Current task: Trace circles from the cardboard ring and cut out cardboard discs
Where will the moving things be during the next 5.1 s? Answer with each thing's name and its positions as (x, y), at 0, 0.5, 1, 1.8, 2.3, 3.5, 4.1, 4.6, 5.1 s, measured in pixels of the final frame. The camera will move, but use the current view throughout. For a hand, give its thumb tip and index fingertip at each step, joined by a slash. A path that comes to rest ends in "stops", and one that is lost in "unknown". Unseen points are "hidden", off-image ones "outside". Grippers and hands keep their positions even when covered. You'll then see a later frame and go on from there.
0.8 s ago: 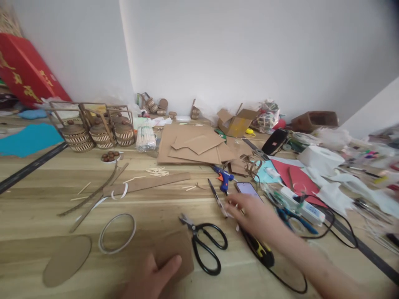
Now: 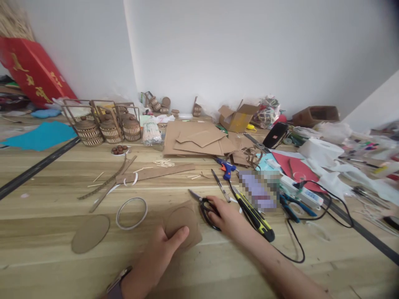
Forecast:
black-handled scissors: (206, 207) (205, 210) (210, 214) (205, 219) (207, 217) (204, 231) (200, 233) stops
cardboard square with traced circle: (183, 225) (185, 232) (187, 235) (184, 242) (185, 245) (173, 228) stops
left hand: (187, 226)/(176, 232) (190, 231)/(183, 229) (179, 215)/(202, 223) (193, 228)/(192, 223) (193, 231)/(193, 231) (178, 211)/(176, 206) (178, 212)/(173, 207) (176, 211)/(173, 201) (177, 210)/(171, 196)
right hand: (212, 212)/(203, 200) (188, 213)/(194, 201) (193, 215)/(200, 204) (189, 227)/(196, 211) (196, 216)/(192, 214) (187, 241)/(186, 221) (190, 245)/(191, 243) (195, 246)/(185, 242) (195, 241)/(198, 249)

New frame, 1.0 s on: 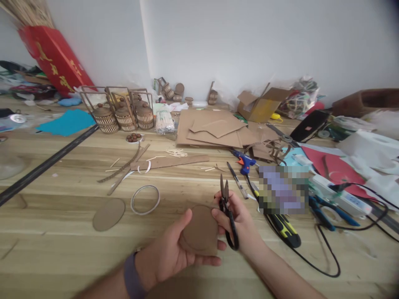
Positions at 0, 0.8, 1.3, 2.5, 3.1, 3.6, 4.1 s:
black-handled scissors: (227, 211) (221, 216) (224, 214) (219, 228) (216, 231) stops
cardboard square with traced circle: (200, 230) (196, 236) (198, 240) (186, 222) stops
left hand: (193, 209)/(217, 219) (207, 224)/(205, 217) (207, 227)/(207, 226) (192, 205)/(189, 199) (191, 206)/(185, 199) (190, 205)/(186, 193) (191, 203)/(184, 188)
right hand: (207, 210)/(215, 199) (203, 222)/(210, 206) (212, 212)/(206, 208) (200, 236)/(199, 214) (205, 243)/(204, 238) (211, 246)/(198, 236) (211, 241)/(212, 246)

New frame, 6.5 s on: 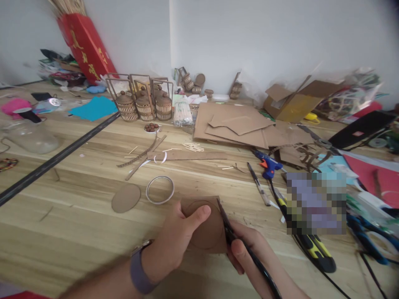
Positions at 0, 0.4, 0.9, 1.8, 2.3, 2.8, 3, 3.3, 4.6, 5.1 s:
left hand: (210, 204)/(202, 188) (210, 204)/(201, 187) (211, 205)/(204, 191) (212, 204)/(203, 185) (212, 204)/(202, 182) (212, 205)/(204, 184) (213, 206)/(207, 187) (216, 213)/(210, 199) (218, 219)/(212, 197) (219, 219)/(212, 201)
right hand: (234, 245)/(227, 257) (232, 243)/(228, 257) (231, 244)/(229, 256) (229, 242)/(233, 256) (228, 240)/(230, 254) (227, 239)/(229, 253) (228, 242)/(225, 250) (238, 251)/(230, 248) (234, 251)/(234, 255) (232, 247)/(232, 254)

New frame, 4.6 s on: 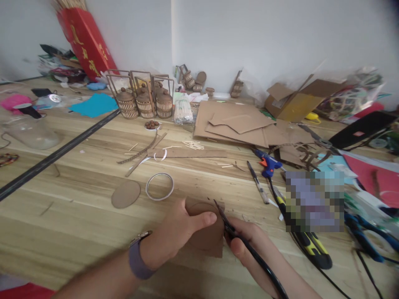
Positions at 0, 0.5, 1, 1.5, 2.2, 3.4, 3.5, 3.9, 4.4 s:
left hand: (217, 215)/(212, 194) (218, 216)/(211, 198) (217, 211)/(215, 197) (221, 214)/(221, 201) (223, 217)/(225, 207) (219, 212)/(224, 215) (218, 213)/(222, 212) (217, 215)/(219, 207) (214, 212)/(216, 199)
right hand: (233, 246)/(232, 250) (231, 242)/(230, 250) (239, 252)/(233, 247) (236, 249)/(227, 248) (234, 249)/(227, 249) (242, 235)/(230, 247) (240, 235)/(224, 246) (235, 239)/(223, 245) (234, 238)/(226, 240)

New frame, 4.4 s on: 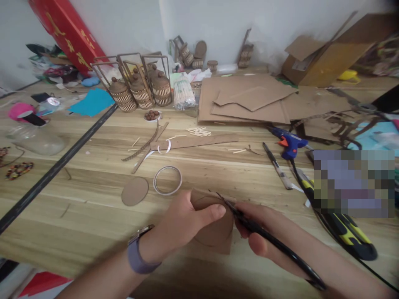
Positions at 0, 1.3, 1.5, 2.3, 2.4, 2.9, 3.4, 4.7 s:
black-handled scissors: (251, 226) (248, 238) (248, 237) (248, 236) (248, 236) (250, 238) (249, 238) (257, 242)
cardboard square with traced circle: (212, 223) (213, 237) (213, 236) (211, 237) (211, 237) (213, 240) (214, 243) (213, 245)
left hand: (228, 208)/(229, 192) (235, 224)/(240, 208) (234, 223)/(240, 208) (235, 225)/(242, 211) (236, 225)/(243, 218) (234, 230)/(242, 215) (235, 236)/(243, 221) (233, 237)/(239, 227)
right hand: (256, 246)/(244, 236) (264, 260)/(258, 255) (255, 256)/(253, 253) (249, 255)/(241, 254) (251, 255)/(240, 253) (240, 233)/(229, 233) (251, 259)/(243, 249) (240, 242)/(223, 210)

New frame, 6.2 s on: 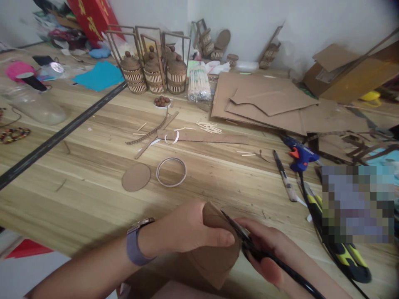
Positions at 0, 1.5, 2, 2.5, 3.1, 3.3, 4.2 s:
black-handled scissors: (255, 248) (267, 240) (266, 238) (264, 236) (286, 222) (278, 227) (260, 230)
cardboard square with traced circle: (215, 247) (229, 227) (228, 220) (224, 218) (213, 196) (222, 216) (210, 194)
left hand: (239, 242)/(242, 236) (242, 222)/(246, 227) (244, 220)/(252, 229) (238, 212)/(244, 231) (221, 189)/(226, 194) (234, 207)/(241, 220) (220, 188)/(219, 182)
right hand: (271, 267)/(222, 231) (275, 247)/(232, 203) (267, 245)/(231, 205) (274, 243)/(236, 239) (261, 218)/(248, 204) (247, 215)/(249, 224) (268, 238)/(239, 236)

